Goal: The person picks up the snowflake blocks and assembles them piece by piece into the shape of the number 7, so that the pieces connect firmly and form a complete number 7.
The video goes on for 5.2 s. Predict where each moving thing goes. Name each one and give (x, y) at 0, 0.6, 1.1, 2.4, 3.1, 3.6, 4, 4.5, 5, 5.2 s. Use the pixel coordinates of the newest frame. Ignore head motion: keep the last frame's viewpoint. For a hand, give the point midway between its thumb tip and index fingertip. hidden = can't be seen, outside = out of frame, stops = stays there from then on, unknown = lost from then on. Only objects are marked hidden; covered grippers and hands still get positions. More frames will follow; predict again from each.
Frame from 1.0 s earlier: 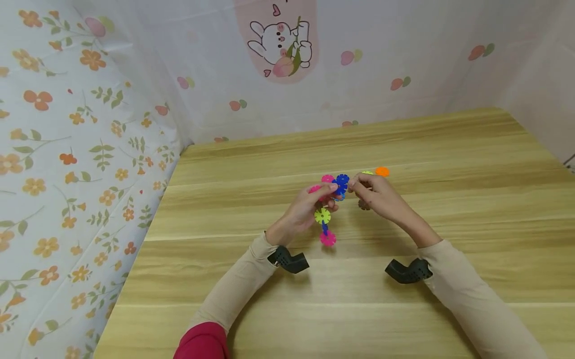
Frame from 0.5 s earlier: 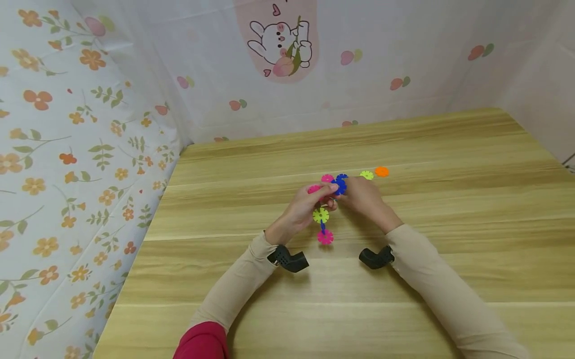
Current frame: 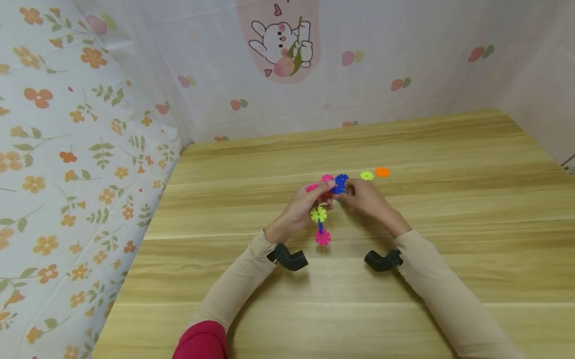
multicolored snowflake block chain: (319, 200) (319, 197) (317, 198) (314, 198) (314, 198) (317, 196) (315, 200) (312, 209) (307, 208) (307, 209)
light blue snowflake block: hidden (346, 173) (343, 174) (339, 178) (339, 178) (346, 171) (339, 175) (333, 177) (326, 178) (327, 178)
left hand: (338, 189) (332, 182) (330, 180) (332, 184) (334, 183) (330, 178) (332, 181) (334, 192) (331, 189) (330, 189)
right hand: (347, 196) (353, 173) (350, 174) (346, 179) (344, 179) (350, 173) (344, 177) (333, 178) (337, 191) (336, 188)

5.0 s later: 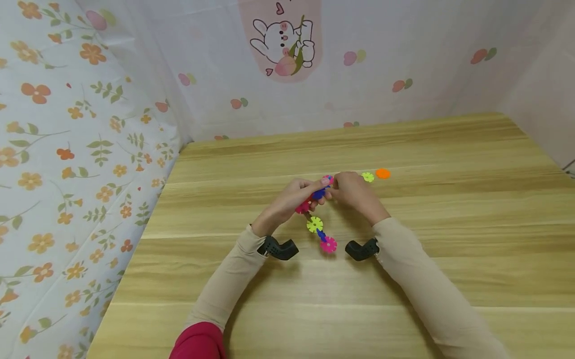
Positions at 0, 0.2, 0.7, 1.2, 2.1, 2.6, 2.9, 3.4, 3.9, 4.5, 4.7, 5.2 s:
dark blue snowflake block: hidden hidden (334, 190) (348, 164) (334, 170) (331, 170) (330, 169) (330, 171) (328, 172) stops
left hand: (332, 191) (331, 190) (329, 188) (322, 182) (329, 184) stops
right hand: (337, 192) (337, 190) (334, 191) (349, 169) (342, 172) (338, 172) (337, 171) (339, 174) (335, 176) (330, 178) (332, 178) (344, 175)

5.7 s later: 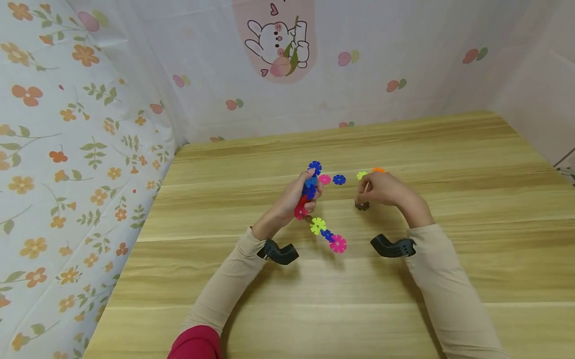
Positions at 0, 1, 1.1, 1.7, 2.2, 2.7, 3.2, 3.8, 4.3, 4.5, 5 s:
multicolored snowflake block chain: (303, 211) (303, 214) (303, 217) (304, 222) (302, 224) (303, 225) (305, 224) (302, 219) stops
light blue snowflake block: (312, 182) (315, 187) (318, 191) (325, 199) (324, 200) (324, 202) (325, 204) (316, 195) stops
dark blue snowflake block: (314, 168) (321, 173) (325, 178) (334, 188) (332, 189) (334, 194) (332, 193) (320, 183) stops
brown snowflake block: (361, 204) (361, 211) (359, 209) (350, 174) (342, 180) (341, 185) (343, 183) (326, 171) (329, 172) stops
orange snowflake block: (378, 171) (378, 171) (378, 171) (378, 171) (378, 171) (378, 171) (378, 171) (378, 171) (379, 173) (381, 171) (385, 180)
left hand: (320, 181) (324, 185) (326, 190) (332, 200) (330, 202) (329, 205) (335, 200) (324, 188) (331, 185) (330, 186) (333, 189)
right hand: (362, 200) (369, 208) (368, 209) (357, 179) (347, 184) (344, 188) (346, 187) (389, 173) (385, 170) (384, 171) (393, 176)

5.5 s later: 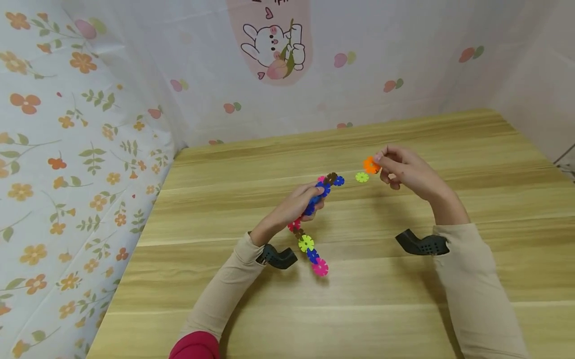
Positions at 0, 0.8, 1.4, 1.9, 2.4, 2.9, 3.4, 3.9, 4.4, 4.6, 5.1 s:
orange snowflake block: (371, 166) (347, 168) (338, 172) (336, 173) (336, 174) stops
right hand: (378, 161) (353, 164) (344, 167) (342, 168) (344, 168) (341, 169) (340, 168) (342, 168) (339, 174) stops

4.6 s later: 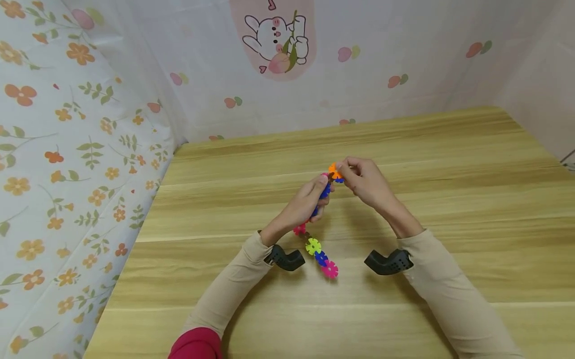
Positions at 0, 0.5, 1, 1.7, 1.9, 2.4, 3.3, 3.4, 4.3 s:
yellow-green snowflake block: hidden hidden (362, 175) (365, 173) (366, 173) (361, 173) (351, 164) stops
right hand: (343, 173) (340, 169) (363, 164) (370, 173) (372, 173) (368, 175) (356, 165) stops

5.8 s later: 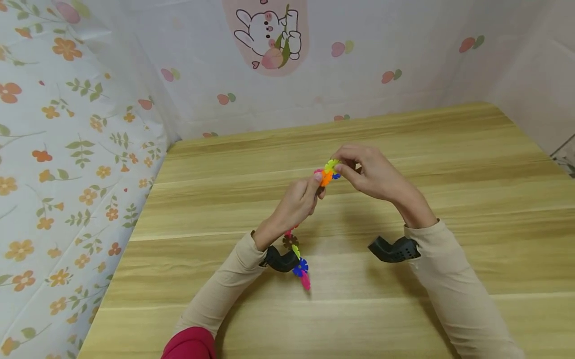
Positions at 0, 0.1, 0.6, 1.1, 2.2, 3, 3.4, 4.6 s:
multicolored snowflake block chain: (296, 225) (296, 226) (299, 219) (301, 209) (301, 209) (301, 211) stops
dark blue snowflake block: hidden hidden (311, 197) (304, 186) (306, 188) (310, 192) stops
brown snowflake block: hidden hidden (318, 183) (307, 174) hidden hidden hidden hidden
orange snowflake block: (326, 177) (326, 177) (323, 174) (307, 161) (307, 162) (316, 169) stops
yellow-green snowflake block: (332, 166) (330, 166) (332, 162) (308, 147) (310, 148) (322, 155) (325, 162) (320, 158)
dark blue snowflake block: (336, 176) (336, 176) (336, 176) (336, 176) (338, 174) (350, 150) (336, 142) (325, 146)
left hand: (326, 187) (325, 187) (325, 179) (313, 165) (314, 166) (322, 172) stops
right hand: (338, 169) (337, 169) (337, 163) (347, 168) (344, 175) (360, 156) (349, 146) (336, 151)

